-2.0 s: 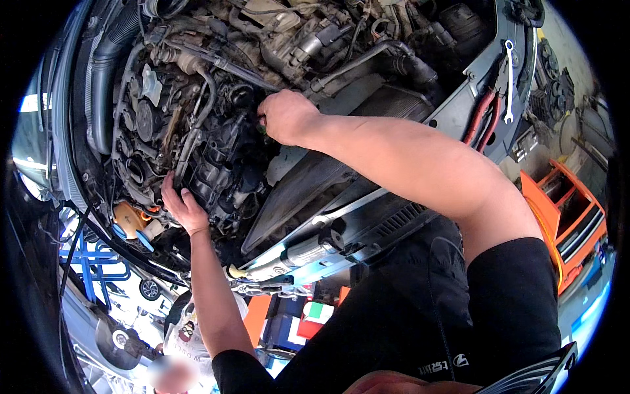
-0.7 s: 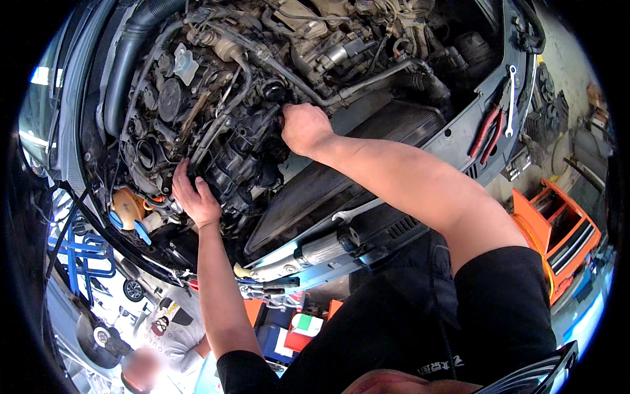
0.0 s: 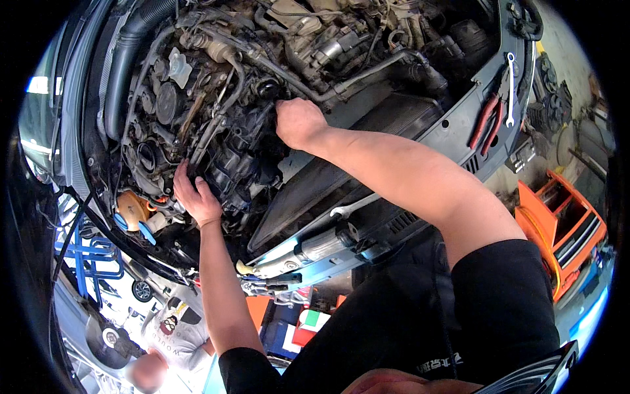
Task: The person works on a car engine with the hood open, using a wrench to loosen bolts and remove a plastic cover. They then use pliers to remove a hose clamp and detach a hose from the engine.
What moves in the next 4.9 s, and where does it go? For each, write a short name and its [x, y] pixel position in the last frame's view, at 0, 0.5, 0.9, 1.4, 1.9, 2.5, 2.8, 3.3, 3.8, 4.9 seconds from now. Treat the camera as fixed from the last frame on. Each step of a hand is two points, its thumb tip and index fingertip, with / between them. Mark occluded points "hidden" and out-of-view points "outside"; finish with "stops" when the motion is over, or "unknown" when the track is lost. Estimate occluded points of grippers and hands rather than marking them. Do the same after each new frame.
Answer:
curved black rubber hose: [532, 20] [532, 20] [532, 20] [532, 20] [526, 5] [281, 62] [221, 114] [205, 120] [200, 125] [200, 125]
right hand: [286, 121]/[285, 121] [287, 118]/[286, 117] [296, 123]/[291, 107] [496, 124]/[496, 111] [517, 23]/[521, 43] [337, 79]/[353, 65] [263, 117]/[277, 99] [260, 121]/[271, 99] [266, 132]/[277, 127] [261, 129]/[278, 133]

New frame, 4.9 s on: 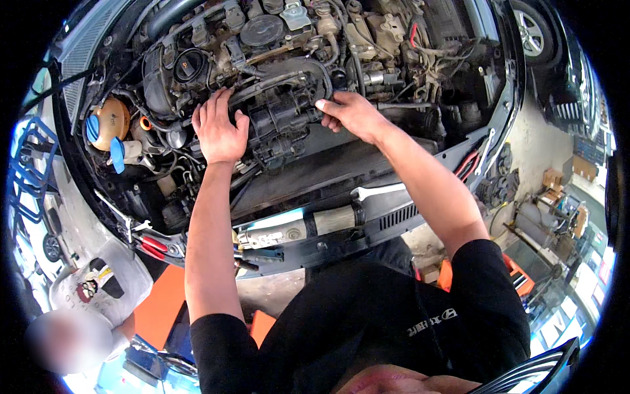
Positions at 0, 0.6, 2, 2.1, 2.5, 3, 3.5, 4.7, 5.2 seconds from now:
curved black rubber hose: [303, 65] [306, 68] [294, 50] [291, 50] [267, 64] [261, 62] [318, 72] [289, 61] [289, 61]
small silver wrench: [485, 152] [485, 152] [485, 152] [485, 152] [485, 152] [485, 152] [485, 152] [487, 147] [472, 150]
left hand: [237, 111]/[230, 90] [317, 124]/[306, 109] [237, 64]/[240, 73] [238, 67]/[241, 75] [245, 75]/[247, 83] [249, 74]/[254, 85] [247, 73]/[258, 81] [347, 248]/[343, 237] [342, 253]/[336, 243]
right hand: [318, 103]/[324, 115] [312, 110]/[331, 117] [269, 82]/[262, 66] [267, 85]/[260, 70] [271, 86]/[270, 77] [269, 86]/[269, 74] [271, 86]/[269, 74] [476, 153]/[481, 149] [454, 153]/[469, 153]

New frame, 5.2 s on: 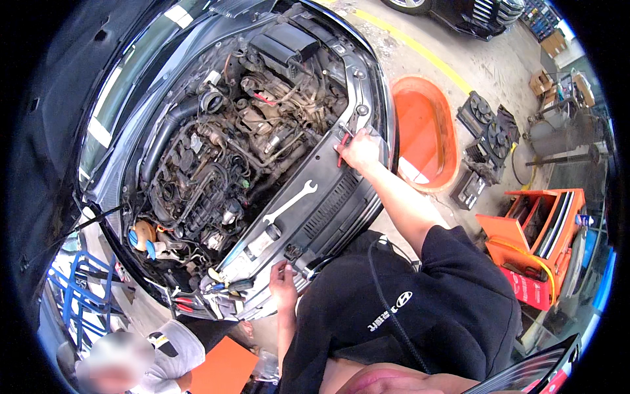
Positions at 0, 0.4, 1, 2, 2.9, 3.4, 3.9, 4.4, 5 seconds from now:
red-handled pliers: [345, 146] [320, 185] [275, 281] [279, 289] [225, 301] [230, 298] [230, 305] [230, 305] [223, 308]
small silver wrench: [348, 133] [320, 171] [279, 278] [282, 289] [224, 298] hidden hidden hidden hidden
large silver open-end wrench: [290, 203] [290, 203] [290, 203] [292, 202] [210, 285] stops
left hand: [288, 266]/[285, 262] [304, 216]/[307, 206] [267, 266]/[274, 269] [277, 278]/[276, 274] [217, 293]/[221, 296] [227, 298]/[228, 301] [222, 300]/[222, 302] [220, 295]/[215, 296] [243, 269]/[236, 266]
right hand: [341, 147]/[365, 135] [320, 192]/[327, 182] [358, 78]/[356, 73] [310, 193]/[301, 188] [228, 282]/[219, 278] [236, 279]/[226, 277] [238, 280]/[224, 275] [272, 263]/[261, 255] [321, 222]/[313, 211]

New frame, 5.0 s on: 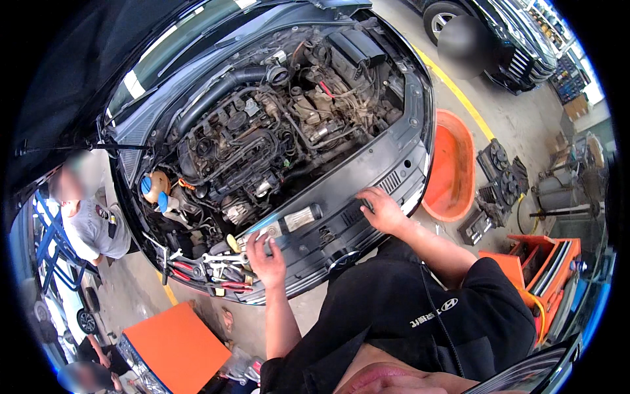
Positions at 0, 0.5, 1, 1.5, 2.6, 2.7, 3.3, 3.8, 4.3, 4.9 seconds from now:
red battery cable: [326, 90] [326, 90] [323, 89] [358, 95] [362, 84] stops
braided copper ground cable: [297, 51] [297, 51] [297, 51] [297, 51] [297, 51] [297, 51] [297, 51] [300, 49] [299, 30] [299, 33]
left hand: [271, 241]/[265, 235] [342, 195]/[337, 187] [339, 166]/[337, 172] [336, 169]/[334, 173] [339, 168]/[336, 173] [339, 168]/[337, 173] [340, 170]/[338, 174] [343, 170]/[341, 174] stops
right hand: [365, 209]/[360, 197] [375, 126]/[372, 117] [319, 97]/[322, 88] [366, 86]/[364, 91] [366, 97]/[364, 105] [364, 103]/[364, 110] [337, 103]/[337, 102] [293, 71]/[298, 70] [280, 46]/[282, 48] [283, 48]/[283, 44]

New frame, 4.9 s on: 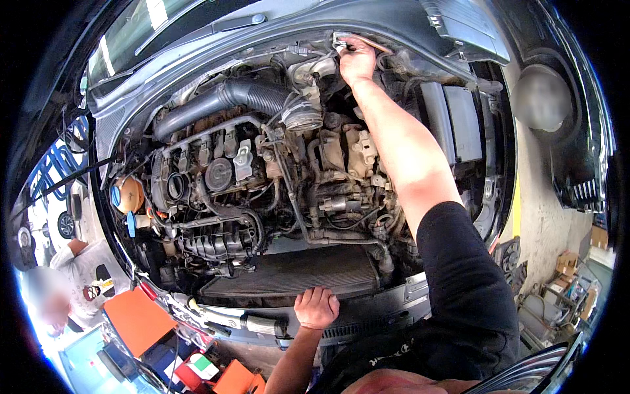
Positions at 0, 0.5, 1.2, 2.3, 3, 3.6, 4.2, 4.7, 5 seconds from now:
dusty black plastic battery tray: hidden hidden hidden [477, 308] [477, 308] [478, 309] [487, 327] [494, 336] [371, 391]
left hand: [333, 296]/[329, 294] [332, 296]/[329, 295] [331, 290]/[327, 290] [308, 257]/[297, 250] [402, 340]/[406, 333] [349, 387]/[340, 386] [344, 374]/[335, 371] [445, 349]/[442, 328] [351, 378]/[359, 357]
right hand: [337, 49]/[339, 42] [337, 52]/[333, 47] [378, 244]/[376, 233] [374, 387]/[374, 385] [418, 367]/[415, 365] [469, 302]/[462, 302] [476, 345]/[473, 341] outside/[481, 390] outside

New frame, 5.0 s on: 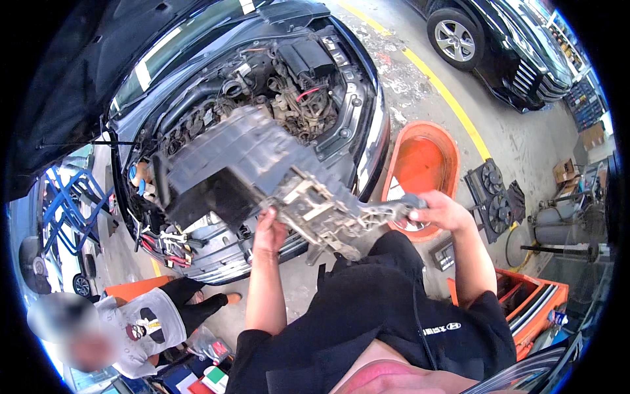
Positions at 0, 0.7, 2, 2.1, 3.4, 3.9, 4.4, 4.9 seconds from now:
red battery cable: [308, 94] [308, 94] [300, 122] stops
dusty black plastic battery tray: [271, 182] [202, 141] [242, 101] [242, 102] [248, 127] [252, 114] [251, 112] [254, 104]
left hand: [273, 209]/[280, 197] [203, 164]/[197, 166] [236, 118]/[233, 122] [237, 122]/[234, 126] [253, 144]/[242, 143] [238, 130]/[231, 133] [239, 125]/[232, 126] [249, 119]/[244, 120]
right hand: [410, 214]/[403, 218] [328, 110]/[327, 104] [311, 133]/[311, 124] [311, 134]/[311, 124] [313, 136]/[311, 123] [314, 136]/[312, 124] [310, 115]/[317, 118] [310, 105]/[311, 105]

